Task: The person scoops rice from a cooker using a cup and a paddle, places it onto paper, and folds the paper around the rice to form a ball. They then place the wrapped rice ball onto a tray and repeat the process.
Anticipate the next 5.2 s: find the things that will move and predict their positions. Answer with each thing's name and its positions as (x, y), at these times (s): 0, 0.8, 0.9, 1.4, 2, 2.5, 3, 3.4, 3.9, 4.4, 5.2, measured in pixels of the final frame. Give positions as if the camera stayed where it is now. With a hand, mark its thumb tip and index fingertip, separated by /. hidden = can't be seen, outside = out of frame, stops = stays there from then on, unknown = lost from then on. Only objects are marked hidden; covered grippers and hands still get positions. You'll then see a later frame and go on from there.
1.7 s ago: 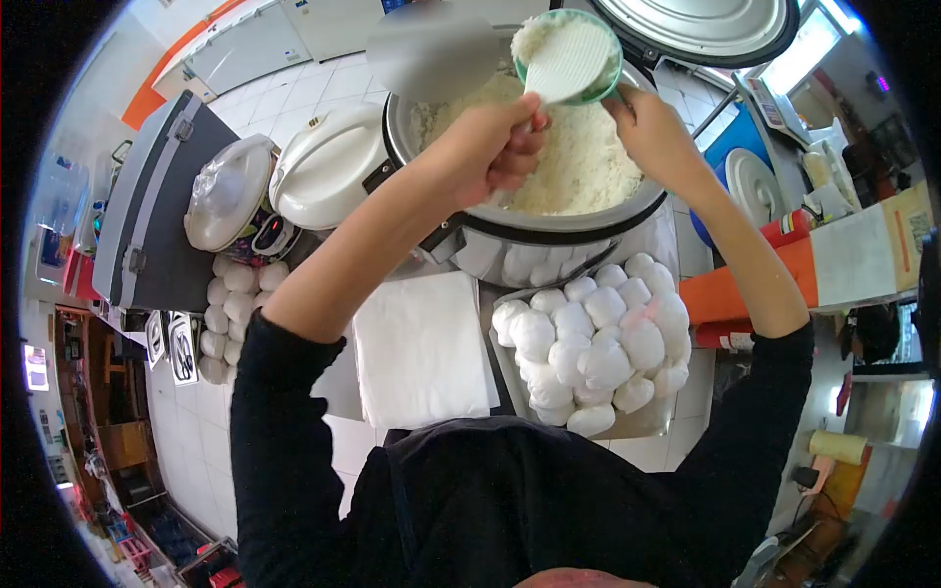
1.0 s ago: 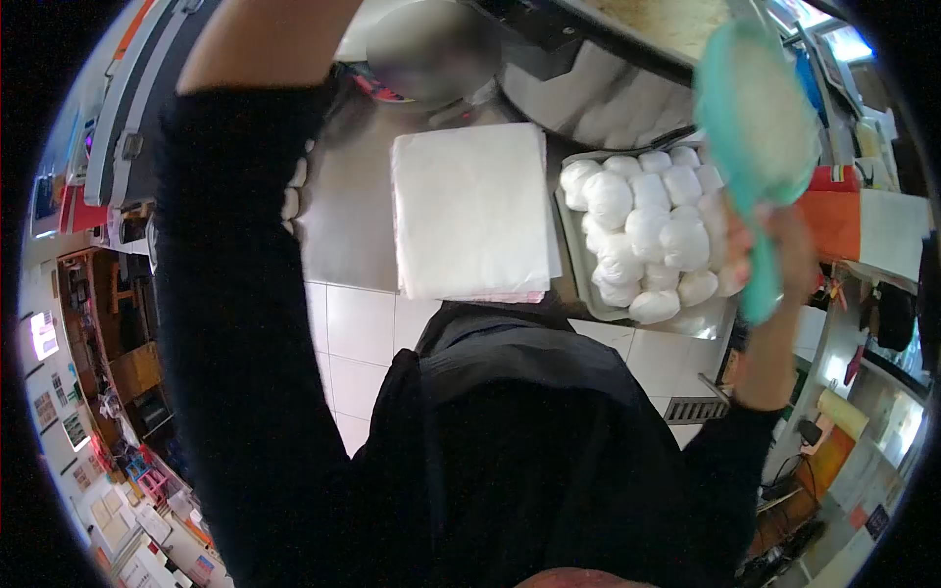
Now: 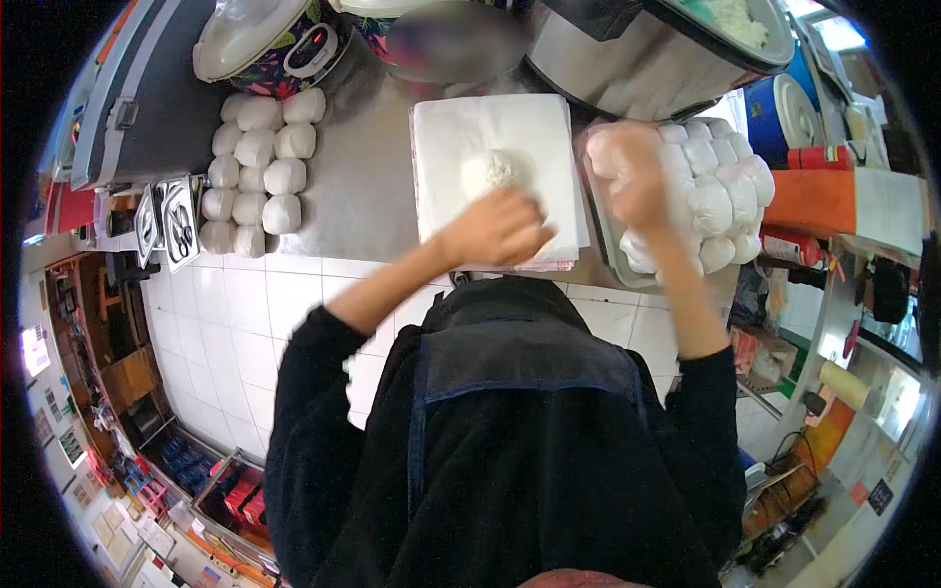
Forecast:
white rice ball: (496, 171) (496, 171) (496, 171) (489, 196) (492, 191) (493, 205) (500, 194) (496, 192) (490, 180) (498, 164) (479, 159)
white wrapping paper sheet: (494, 176) (496, 169) (496, 168) (499, 182) (500, 180) (498, 205) (501, 194) (496, 192) (490, 180) (499, 164) (479, 159)
left hand: (526, 227)/(537, 213) (482, 242)/(489, 228) (472, 240)/(483, 225) (510, 254)/(514, 211) (480, 225)/(500, 198) (476, 209)/(483, 189) (465, 191)/(468, 161) (466, 202)/(458, 193) (475, 216)/(468, 200) (491, 179)/(487, 162) (463, 168)/(453, 154)
right hand: (602, 165)/(613, 145) (529, 229)/(524, 217) (532, 227)/(522, 210) (520, 168)/(532, 171) (510, 144)/(512, 128) (510, 234)/(503, 213) (526, 197)/(536, 179) (525, 197)/(528, 190) (510, 202)/(515, 185) (506, 174)/(514, 175) (470, 192)/(480, 152)

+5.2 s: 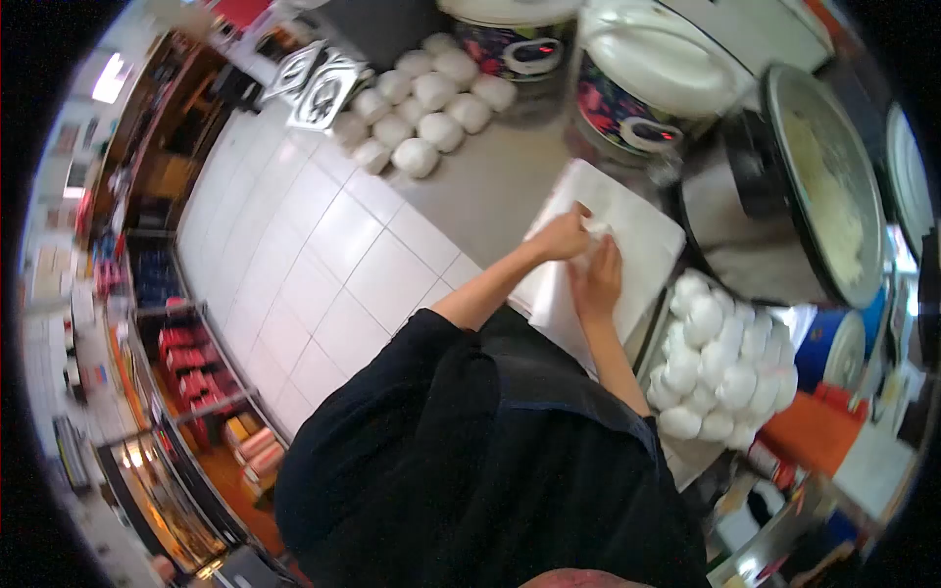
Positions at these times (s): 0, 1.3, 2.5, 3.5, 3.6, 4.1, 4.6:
green plastic scoop cup: hidden hidden (813, 199) (866, 191) (850, 178) (805, 204) (792, 219)
white rice paddle: hidden hidden hidden (763, 188) (766, 195) (846, 113) (649, 50)
white rice ball: (593, 235) (438, 119) (450, 70) hidden hidden (411, 104) (411, 104)
white wrapping paper sheet: (593, 235) (401, 99) hidden hidden hidden hidden hidden
left hand: (584, 234)/(582, 218) (401, 114)/(384, 94) (498, 74)/(487, 23) (744, 173)/(748, 161) (743, 166)/(747, 156) (811, 119)/(807, 102) (612, 77)/(620, 97)
right hand: (575, 255)/(605, 232) (426, 93)/(427, 77) (822, 169)/(813, 160) (894, 211)/(894, 199) (875, 185)/(875, 178) (827, 208)/(828, 206) (810, 222)/(816, 222)

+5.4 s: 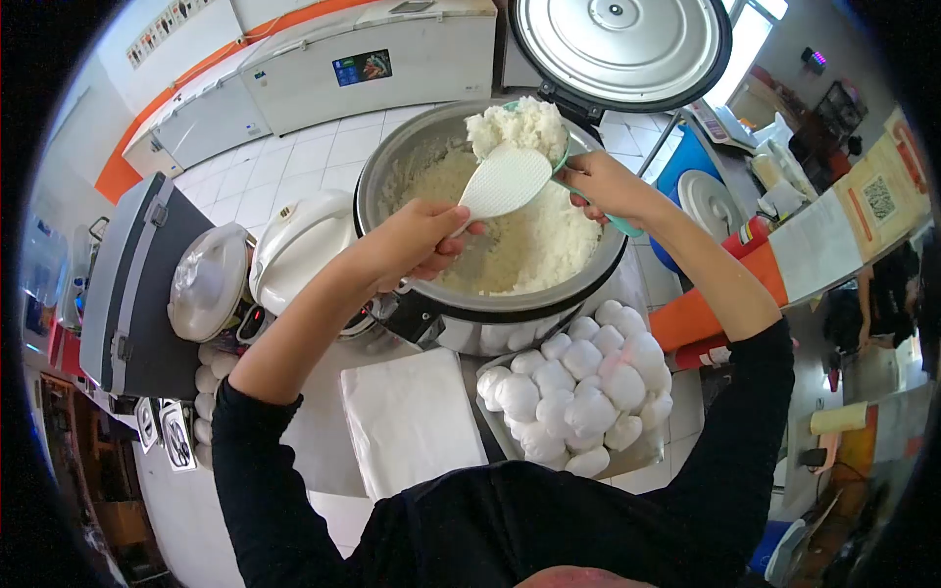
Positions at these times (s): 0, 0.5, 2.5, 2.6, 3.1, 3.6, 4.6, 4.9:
green plastic scoop cup: (535, 141) (527, 158) (570, 229) (555, 227) (489, 223) stops
white rice ball: (518, 126) (510, 136) (397, 452) (397, 452) (397, 452) (397, 452) (392, 446) (396, 457)
left hand: (469, 203)/(476, 229) (499, 189)/(513, 206) (401, 417)/(395, 410) (416, 471)/(413, 463) (400, 491)/(399, 485) (386, 498)/(390, 483) (398, 458)/(399, 442) (394, 451)/(393, 433)
right hand: (553, 170)/(553, 184) (542, 185)/(550, 197) (439, 407)/(438, 389) (432, 467)/(427, 452) (430, 490)/(425, 480) (439, 476)/(439, 471) (410, 429)/(407, 423) (424, 437)/(409, 425)

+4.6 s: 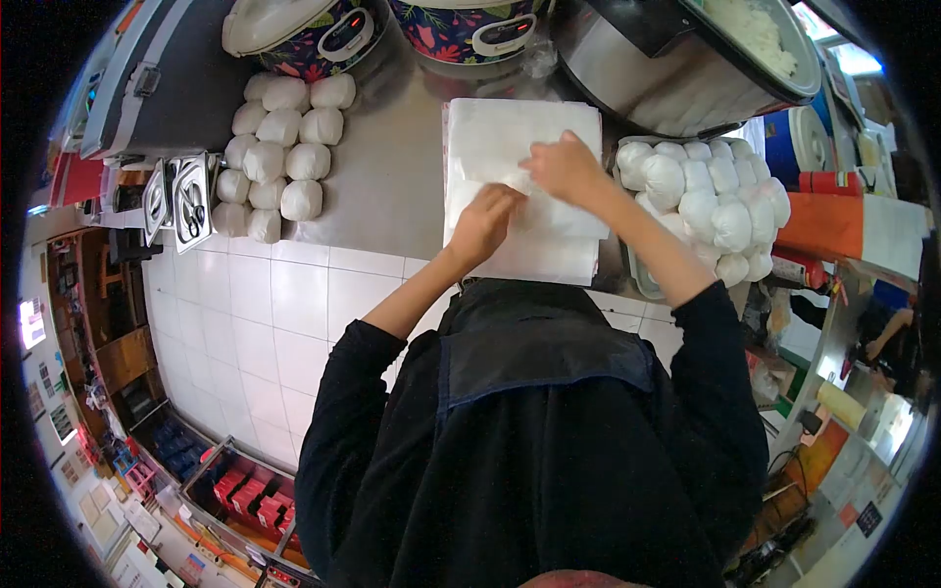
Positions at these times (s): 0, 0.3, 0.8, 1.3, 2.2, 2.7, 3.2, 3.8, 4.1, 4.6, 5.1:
white rice ball: (516, 188) (521, 202) (520, 208) (528, 203) (520, 189) (531, 214) (528, 208) (525, 206) (526, 208) (496, 193) (382, 170)
white wrapping paper sheet: (525, 176) (530, 197) (543, 215) (549, 210) (538, 200) (555, 229) (550, 222) (548, 219) (550, 220) (483, 201) (307, 192)
left hand: (509, 211)/(524, 186) (512, 199)/(521, 171) (510, 201)/(517, 190) (492, 227)/(507, 209) (484, 195)/(477, 172) (495, 203)/(495, 196) (486, 208)/(494, 204) (510, 205)/(510, 197) (507, 210)/(515, 201) (500, 199)/(484, 184) (311, 214)/(293, 206)
right hand: (535, 177)/(532, 170) (558, 187)/(547, 166) (616, 170)/(614, 158) (554, 240)/(552, 216) (548, 196)/(556, 180) (555, 214)/(564, 207) (556, 228)/(559, 216) (519, 210)/(526, 211) (517, 221)/(525, 202) (499, 219)/(497, 190) (397, 154)/(396, 153)

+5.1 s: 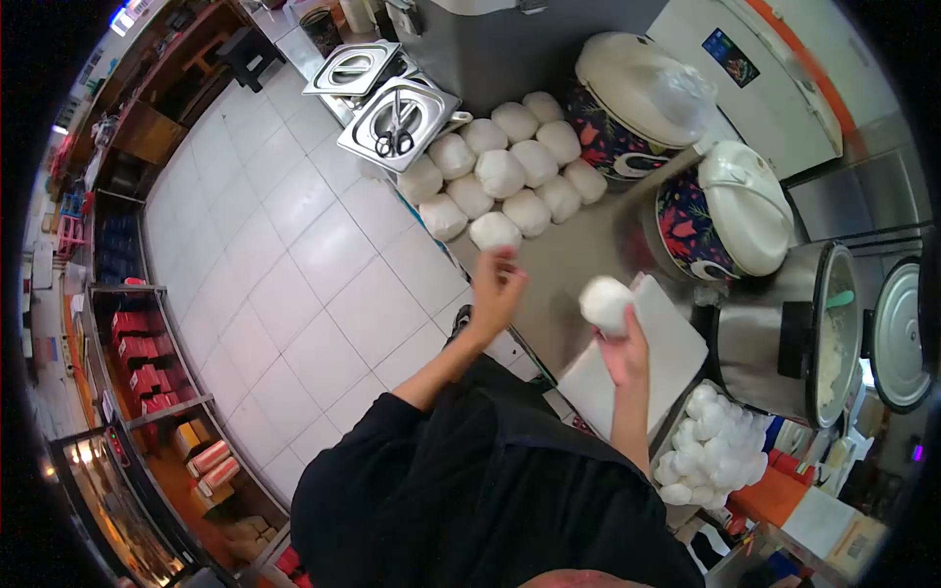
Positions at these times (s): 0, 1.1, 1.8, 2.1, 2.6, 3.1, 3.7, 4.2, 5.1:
white rice ball: (606, 303) (472, 188) (473, 191) (471, 188) (465, 193) (466, 209) (426, 227) (387, 236) (331, 214)
left hand: (523, 272)/(513, 249) (479, 216)/(468, 171) (492, 212)/(472, 168) (475, 212)/(458, 166) (458, 221)/(435, 186) (447, 204)/(447, 183) (426, 246)/(412, 195) (369, 250)/(358, 225) (312, 243)/(289, 214)
right hand: (624, 304)/(613, 294) (500, 184)/(492, 142) (518, 180)/(545, 146) (489, 178)/(482, 150) (487, 203)/(499, 186) (470, 218)/(474, 200) (434, 220)/(435, 211) (391, 217)/(385, 220) (321, 229)/(347, 203)

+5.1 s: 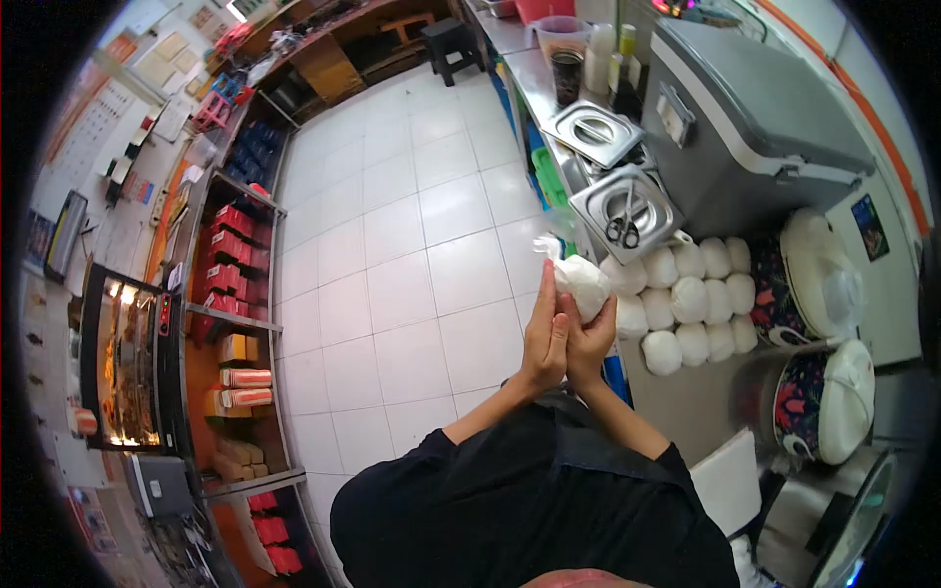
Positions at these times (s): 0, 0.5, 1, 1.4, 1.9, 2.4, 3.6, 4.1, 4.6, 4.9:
white rice ball: (581, 287) (548, 281) (559, 288) (570, 295) (643, 304) (659, 298) (664, 303) stops
left hand: (561, 308)/(542, 264) (534, 283)/(540, 265) (543, 281)/(556, 272) (544, 269)/(574, 264) (626, 274)/(644, 282) (647, 326)/(655, 284) (677, 327)/(683, 286) (673, 330)/(673, 287) (656, 340)/(643, 299) (672, 332)/(673, 283)
right hand: (564, 294)/(588, 279) (539, 294)/(561, 269) (558, 282)/(572, 267) (583, 275)/(595, 269) (647, 290)/(662, 283) (662, 290)/(682, 286) (683, 313)/(686, 275) (698, 312)/(726, 286) (709, 329)/(734, 310) (700, 325)/(712, 306)

